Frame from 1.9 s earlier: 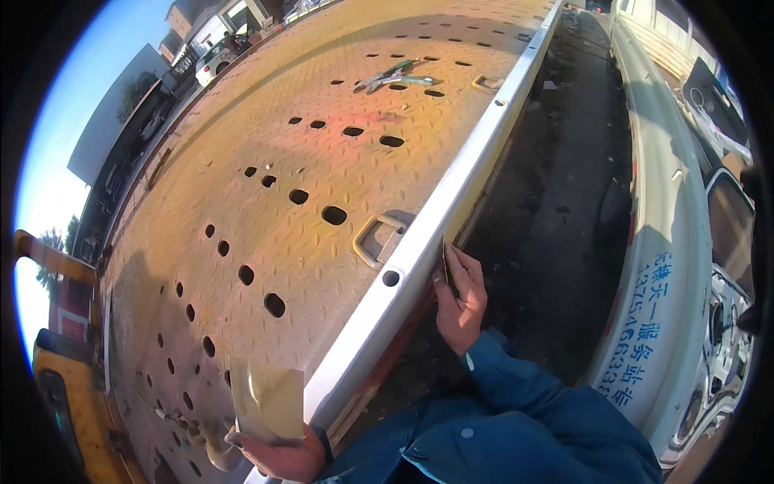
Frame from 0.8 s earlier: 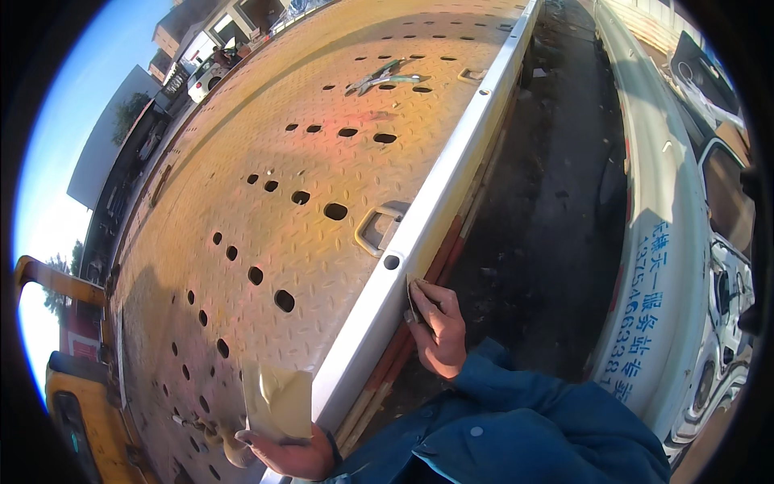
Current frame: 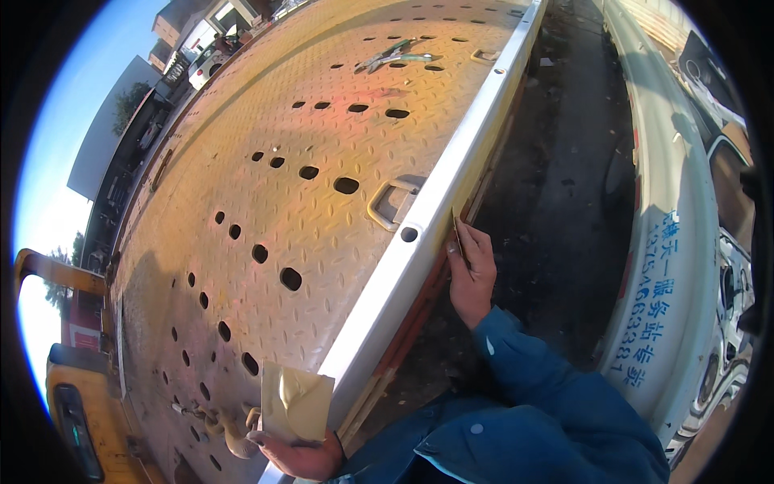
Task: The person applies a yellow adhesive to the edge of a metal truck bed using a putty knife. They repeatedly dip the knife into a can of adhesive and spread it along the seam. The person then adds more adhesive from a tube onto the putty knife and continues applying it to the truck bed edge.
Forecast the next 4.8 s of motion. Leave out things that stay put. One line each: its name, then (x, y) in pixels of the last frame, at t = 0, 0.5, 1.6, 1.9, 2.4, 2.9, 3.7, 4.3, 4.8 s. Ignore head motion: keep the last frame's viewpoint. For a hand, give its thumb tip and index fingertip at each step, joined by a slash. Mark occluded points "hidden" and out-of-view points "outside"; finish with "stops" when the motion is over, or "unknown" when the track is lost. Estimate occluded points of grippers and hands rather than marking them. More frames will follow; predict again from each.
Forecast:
wide scraper plate loaded with yellow putty: (295, 404) (288, 403) (308, 452) (296, 465) (309, 455) (237, 450) stops
small flat putty spreader: (460, 238) (502, 182) (395, 421) (315, 482) (348, 470) (418, 331) (374, 396) (363, 414) (404, 335)
left hand: (241, 437)/(243, 405) (281, 417)/(228, 425) (270, 466)/(272, 444) (243, 471)/(269, 454) (271, 477)/(289, 445) (211, 482)/(209, 454) (212, 468)/(217, 446) (212, 469)/(217, 447) (213, 474)/(210, 448)
right hand: (451, 246)/(456, 219) (508, 180)/(503, 165) (421, 428)/(403, 401) outside/(311, 481) outside (420, 337)/(414, 319) (376, 401)/(371, 384) (363, 415)/(353, 401) (402, 345)/(402, 323)

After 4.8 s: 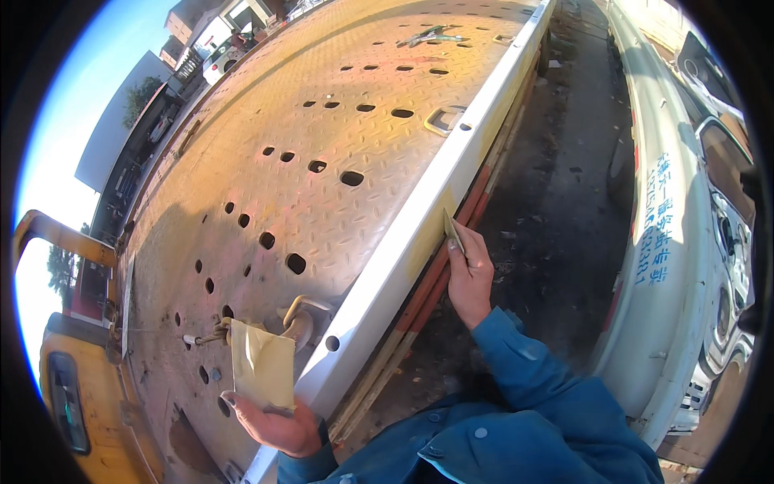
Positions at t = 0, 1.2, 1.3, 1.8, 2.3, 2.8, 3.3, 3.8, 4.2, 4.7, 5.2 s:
wide scraper plate loaded with yellow putty: (262, 367) (270, 367) (271, 361) (281, 424) (343, 451) (340, 452) (278, 461) (247, 465) (255, 472) (321, 472) (310, 473)
small flat putty spreader: (453, 232) (445, 230) (429, 263) (352, 388) (367, 462) (364, 462) (435, 291) (393, 326) (340, 401) (344, 475) (449, 283)
left hand: (223, 402)/(225, 373) (228, 400)/(232, 372) (229, 396)/(243, 373) (239, 449)/(248, 424) (301, 451)/(323, 430) (311, 467)/(330, 443) outside/(249, 473) outside/(227, 476) outside/(231, 481) (279, 475)/(298, 455) outside/(278, 459)
right hand: (452, 242)/(452, 221) (440, 238)/(444, 212) (422, 271)/(427, 243) (353, 393)/(347, 375) (376, 473)/(359, 447) (378, 474)/(347, 473) (437, 300)/(431, 279) (388, 336)/(389, 309) (338, 411)/(336, 392) (350, 481)/(336, 459) (449, 293)/(446, 273)

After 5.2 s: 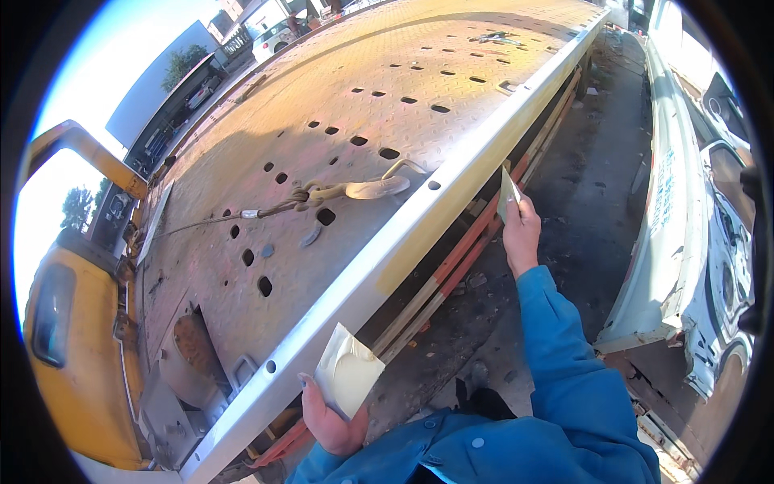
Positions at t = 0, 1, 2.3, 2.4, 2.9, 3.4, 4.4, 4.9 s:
wide scraper plate loaded with yellow putty: (347, 370) (308, 423) (313, 436) (319, 433) (327, 442) (356, 425) (287, 457) (272, 475)
small flat putty spreader: (508, 195) (429, 284) (415, 292) (377, 338) (457, 249) (390, 386) (334, 456) (305, 383)
left hand: (292, 378)/(312, 352) (260, 424)/(278, 399) (267, 438)/(295, 421) (272, 435)/(300, 418) (280, 444)/(310, 424) (310, 430)/(339, 411) (266, 480)/(278, 453) outside/(259, 477)
right hand: (509, 202)/(506, 189) (428, 290)/(429, 270) (411, 301)/(411, 278) (384, 341)/(379, 319) (470, 246)/(464, 228) (405, 390)/(386, 364) (353, 459)/(330, 450) (303, 396)/(303, 372)

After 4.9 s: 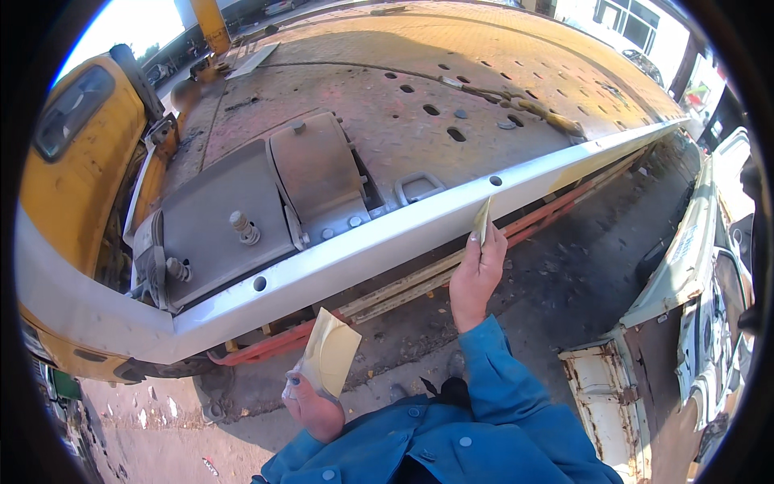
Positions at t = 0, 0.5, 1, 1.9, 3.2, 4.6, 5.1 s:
wide scraper plate loaded with yellow putty: (329, 353) (322, 356) (325, 351) (287, 370) (290, 364) (250, 371) (238, 376)
small flat putty spreader: (483, 223) (358, 297) (390, 325) (351, 296) (361, 342) (418, 252) (319, 304)
left hand: (283, 376)/(298, 355) (275, 365)/(303, 347) (275, 352)/(311, 328) (242, 360)/(276, 348) (246, 353)/(281, 344) (211, 378)/(233, 362) (201, 382)/(218, 371)
right hand: (473, 236)/(483, 213) (369, 309)/(372, 281) (408, 338)/(397, 314) (352, 310)/(357, 283) (364, 355)/(366, 330) (412, 268)/(426, 245) (306, 314)/(321, 289)

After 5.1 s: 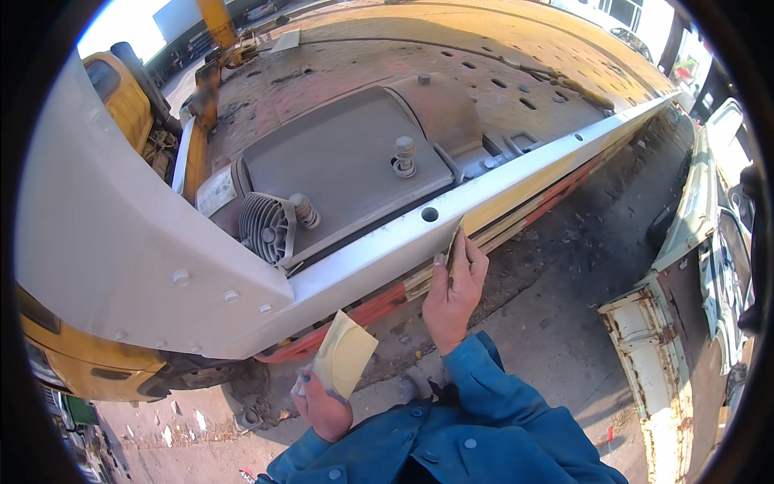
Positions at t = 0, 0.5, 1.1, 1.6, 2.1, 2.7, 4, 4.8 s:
wide scraper plate loaded with yellow putty: (343, 355) (368, 355) (347, 362) (335, 363) (337, 355) (308, 359) (293, 391) (279, 398)
small flat putty spreader: (455, 247) (421, 318) (528, 209) (389, 306) (386, 369) (373, 373) (324, 390) (410, 270)
left hand: (296, 371)/(311, 355) (318, 351)/(350, 336) (296, 364)/(321, 341) (284, 360)/(315, 340) (290, 350)/(325, 334) (263, 383)/(291, 355) (248, 385)/(278, 369) (236, 399)/(260, 376)
right hand: (436, 262)/(457, 230) (429, 331)/(422, 303) (523, 222)/(525, 206) (393, 317)/(399, 289) (400, 384)/(391, 361) (397, 381)/(379, 365) (325, 401)/(321, 371) (400, 284)/(415, 255)

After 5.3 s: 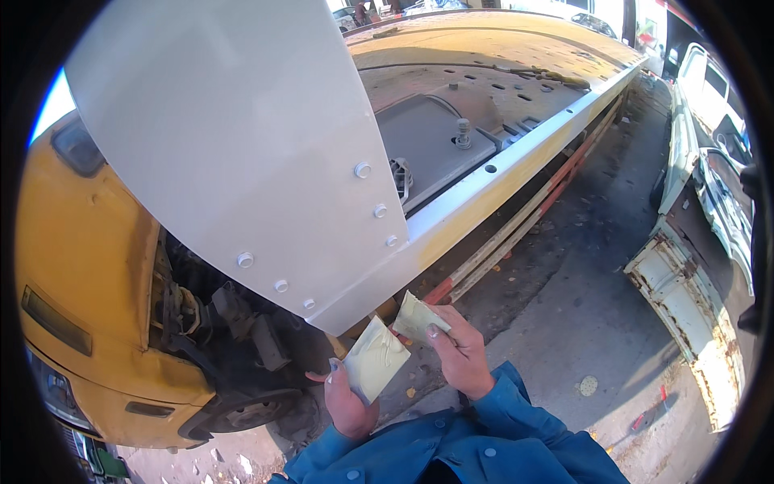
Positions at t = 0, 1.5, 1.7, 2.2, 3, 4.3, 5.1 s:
wide scraper plate loaded with yellow putty: (374, 359) (315, 378) (306, 385) (296, 391) (297, 396) (322, 388) (349, 389)
small flat putty spreader: (418, 318) (450, 249) (426, 267) (342, 327) (395, 298) (498, 215) (382, 360)
left hand: (331, 360)/(362, 344) (277, 404)/(293, 378) (269, 406)/(287, 383) (260, 412)/(273, 394) (260, 411)/(282, 393) (278, 396)/(308, 376) (306, 389)/(336, 373)
right hand: (427, 333)/(419, 305) (452, 265)/(456, 241) (418, 282)/(429, 254) (343, 349)/(344, 319) (388, 315)/(396, 287) (495, 222)/(495, 208) (391, 371)/(380, 347)

